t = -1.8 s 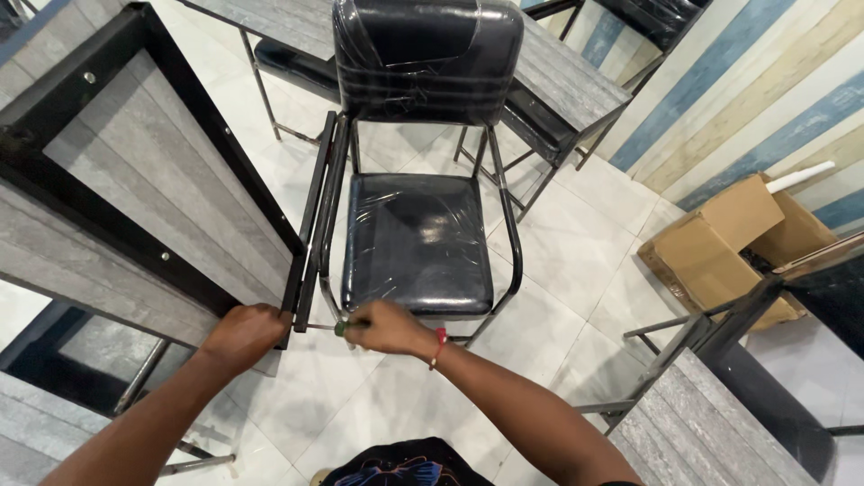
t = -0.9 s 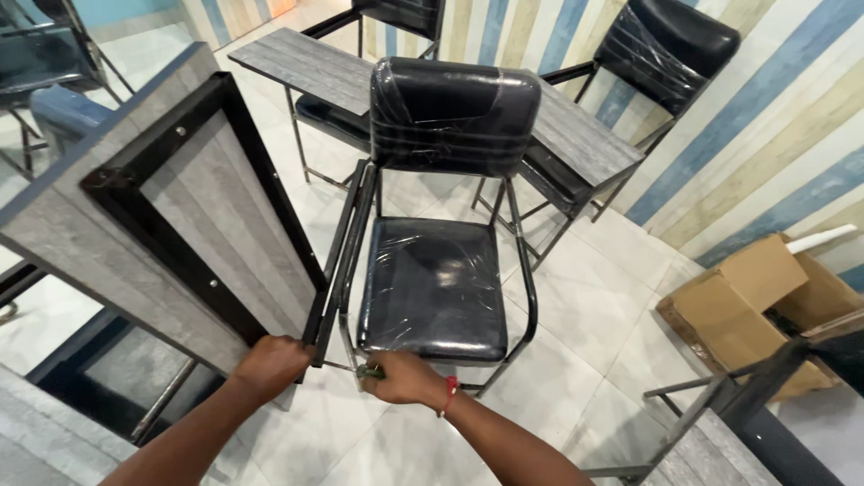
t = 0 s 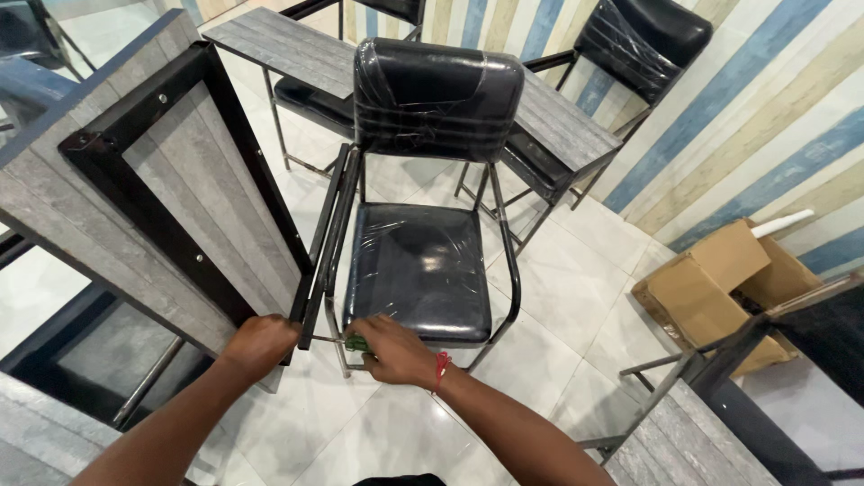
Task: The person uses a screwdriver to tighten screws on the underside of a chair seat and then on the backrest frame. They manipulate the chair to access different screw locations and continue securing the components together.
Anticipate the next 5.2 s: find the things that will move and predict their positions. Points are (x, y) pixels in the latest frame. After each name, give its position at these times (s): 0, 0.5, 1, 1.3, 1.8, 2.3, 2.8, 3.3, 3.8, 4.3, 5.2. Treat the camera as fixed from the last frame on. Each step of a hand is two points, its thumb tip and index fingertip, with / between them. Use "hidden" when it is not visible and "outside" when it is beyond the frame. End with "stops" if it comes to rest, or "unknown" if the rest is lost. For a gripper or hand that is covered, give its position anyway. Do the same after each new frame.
green-handled screwdriver: (350, 343) (349, 338) (345, 341) (337, 343) (304, 292) (117, 148) (142, 145) (208, 119) (231, 33) (235, 35) (251, 17)
grey wood-grain hinged desk panel: (169, 203) (188, 205) (204, 200) (213, 189) (80, 172) (109, 249) (119, 226) (136, 157) (163, 161) (177, 105) (200, 103)
left hand: (279, 341)/(284, 341) (287, 339)/(293, 337) (286, 338)/(292, 334) (284, 333)/(292, 330) (171, 217)/(174, 201) outside/(23, 122) (26, 135)/(33, 116) (58, 42)/(87, 71) (211, 35)/(227, 8) (187, 3)/outside outside
right hand: (369, 357)/(350, 336) (365, 350)/(358, 333) (369, 350)/(354, 319) (359, 358)/(362, 343) (282, 304)/(305, 318) (57, 167)/(115, 153) (110, 178)/(157, 180) (172, 128)/(194, 144) (193, 39)/(200, 45) (205, 29)/(226, 36) (232, 23)/(244, 28)

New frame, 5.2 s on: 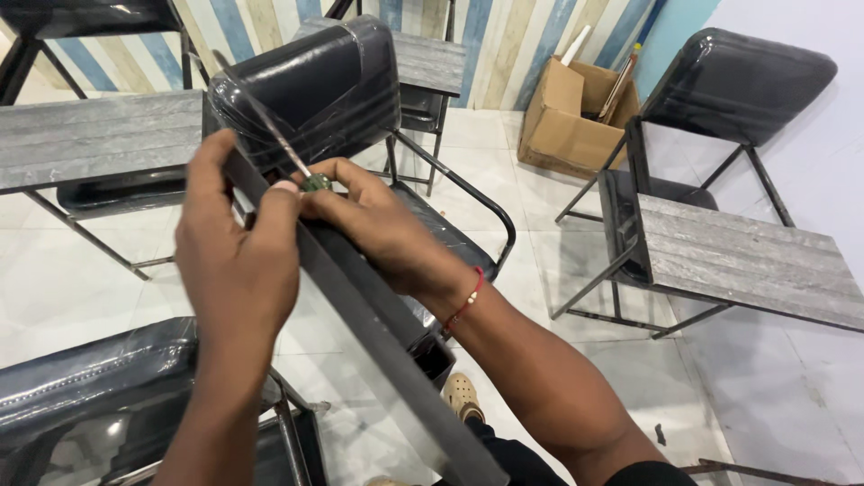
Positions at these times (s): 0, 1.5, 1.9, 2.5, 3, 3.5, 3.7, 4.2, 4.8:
green-handled screwdriver: (304, 171) (495, 208) (488, 191) (581, 219) (642, 210) (594, 245) (569, 262) (541, 269) (487, 226)
grey wood-grain hinged desk panel: (344, 297) (438, 295) (462, 308) (427, 310) (495, 310) (465, 317) (445, 321) (440, 321) (439, 325)
left hand: (282, 181)/(234, 134) (368, 146)/(368, 129) (497, 241)/(410, 165) (524, 322)/(473, 244) (578, 305)/(561, 222) (553, 315)/(551, 254) (540, 314)/(542, 266) (525, 315)/(525, 272) (460, 277)/(425, 262)
right hand: (300, 192)/(290, 187) (491, 235)/(478, 233) (478, 219)/(466, 210) (567, 218)/(551, 212) (620, 221)/(625, 214) (584, 254)/(588, 250) (563, 272)/(569, 267) (538, 278)/(543, 273) (483, 236)/(486, 230)

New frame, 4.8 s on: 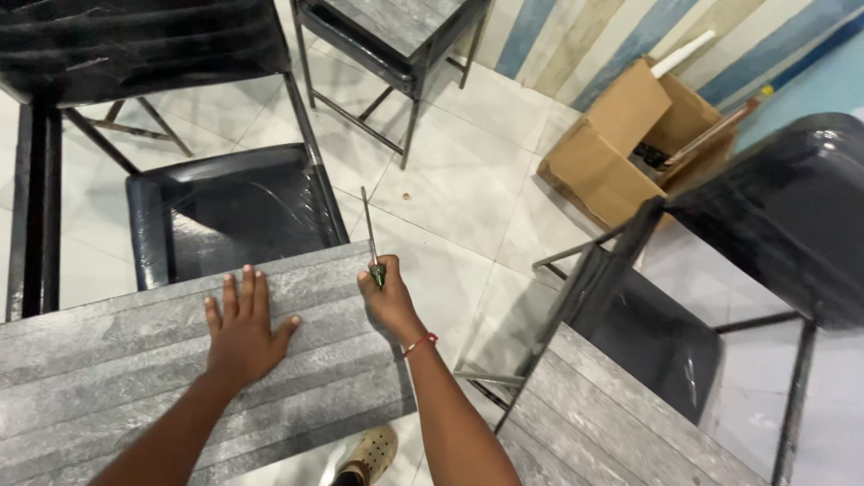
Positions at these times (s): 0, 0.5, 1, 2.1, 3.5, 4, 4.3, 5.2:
green-handled screwdriver: (375, 263) (387, 256) (386, 266) (208, 240) (333, 248) (329, 251) (337, 272) (362, 291)
grey wood-grain hinged desk panel: (196, 378) (192, 384) (183, 389) (217, 391) (111, 375) (142, 370) (109, 367) (105, 409)
black padded metal chair: (229, 216) (229, 216) (231, 221) (183, 233) (204, 216) (228, 215) (242, 209) (254, 250)
left hand: (295, 317)/(258, 273) (292, 319)/(254, 279) (302, 319)/(256, 276) (100, 389)/(10, 406) (357, 384)/(311, 328) (338, 396)/(306, 333) (319, 427)/(296, 350) (310, 373)/(277, 330)
right hand: (360, 275)/(373, 267) (371, 259)/(373, 246) (373, 266)/(372, 257) (199, 254)/(201, 237) (328, 264)/(334, 260) (318, 265)/(327, 258) (325, 286)/(332, 282) (346, 291)/(346, 294)

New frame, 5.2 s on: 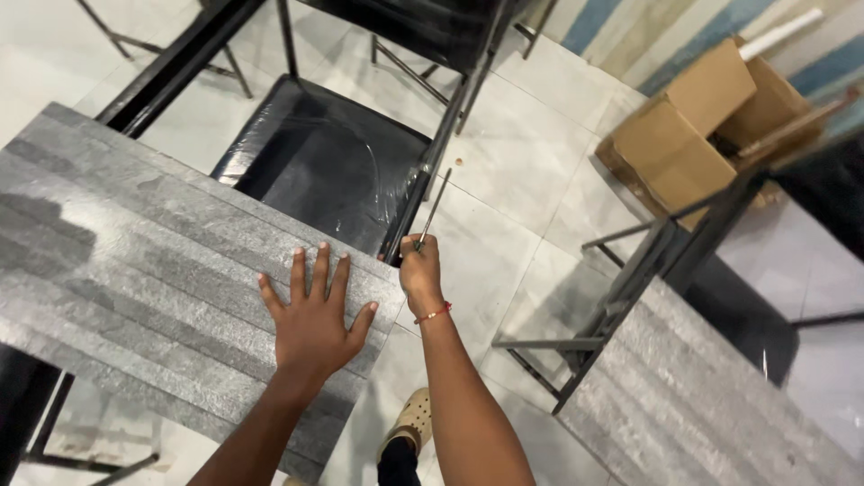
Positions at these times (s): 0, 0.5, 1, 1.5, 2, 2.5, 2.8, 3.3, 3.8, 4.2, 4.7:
green-handled screwdriver: (421, 239) (432, 231) (422, 206) (445, 259) (422, 281) (404, 277) (397, 294) (379, 342) (388, 351) (360, 347) (362, 376)
grey wood-grain hinged desk panel: (175, 290) (200, 295) (282, 321) (291, 364) (315, 390) (355, 411) stops
black padded metal chair: (331, 169) (340, 166) (372, 345) stops
left hand: (369, 303)/(342, 253) (368, 298)/(342, 244) (379, 281)/(378, 237) (388, 278)/(387, 237) (369, 291)/(355, 254) (364, 378)/(354, 367) (374, 324)/(359, 326) (372, 320)/(362, 313) (390, 366)/(383, 363) (340, 428)/(333, 420) (368, 423)/(358, 418)
right hand: (405, 235)/(404, 239) (415, 227)/(413, 231) (405, 207)/(408, 208) (431, 258)/(438, 245) (413, 280)/(407, 273) (407, 287)/(394, 284) (398, 303)/(389, 301) (381, 352)/(375, 348) (383, 354)/(377, 345) (359, 350)/(346, 355) (356, 383)/(346, 381)

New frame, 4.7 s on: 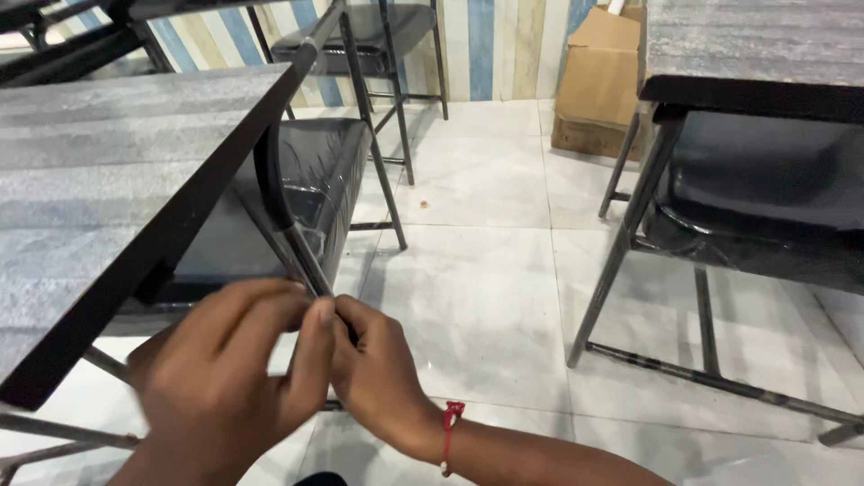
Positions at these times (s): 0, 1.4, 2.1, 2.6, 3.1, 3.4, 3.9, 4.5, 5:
green-handled screwdriver: (328, 308) (365, 248) (360, 233) (368, 235) (364, 241) (366, 234) (367, 226) (369, 232) (378, 226)
left hand: (322, 294)/(301, 297) (289, 177)/(305, 177) (274, 170)/(279, 190) (264, 150)/(246, 154) (298, 182)/(303, 177) (293, 192)/(307, 170) (281, 174)/(290, 162) (286, 171)/(292, 161) (286, 174)/(293, 172)
right hand: (319, 316)/(312, 336) (346, 258)/(352, 231) (376, 240)/(389, 255) (377, 248)/(394, 249) (366, 262)/(391, 244) (369, 255)/(383, 240) (386, 248)/(384, 238) (386, 263)/(392, 232) (390, 248)/(387, 214)

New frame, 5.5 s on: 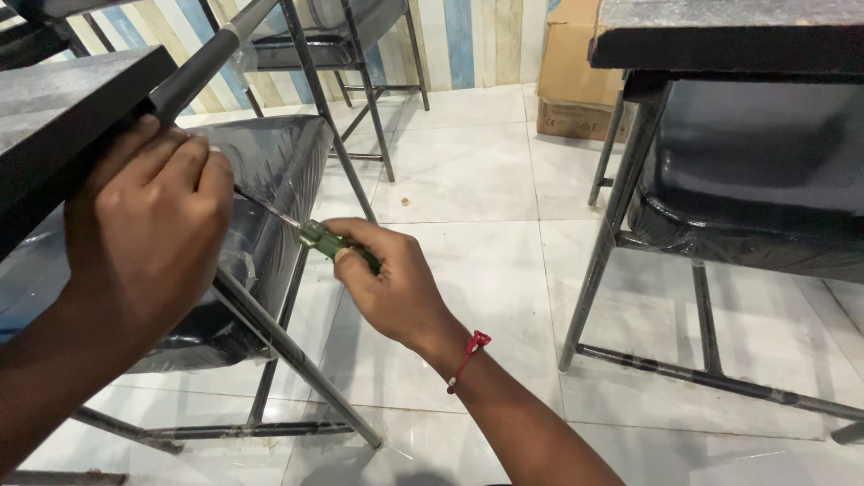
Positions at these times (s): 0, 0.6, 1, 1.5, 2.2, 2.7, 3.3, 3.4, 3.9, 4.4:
left hand: (204, 169)/(209, 163) (213, 184)/(217, 167) (210, 182)/(216, 169) (206, 182)/(208, 173) (214, 178)/(221, 163) (211, 169)/(219, 162) (214, 170)/(221, 156) (215, 168)/(222, 155) (217, 165)/(225, 155) (213, 163)/(222, 148)
right hand: (341, 253)/(320, 232) (360, 241)/(330, 227) (352, 246)/(322, 227) (349, 248)/(330, 214) (355, 235)/(327, 233) (362, 239)/(327, 232) (356, 241)/(329, 219) (347, 253)/(332, 208) (338, 255)/(330, 213) (340, 245)/(335, 217)

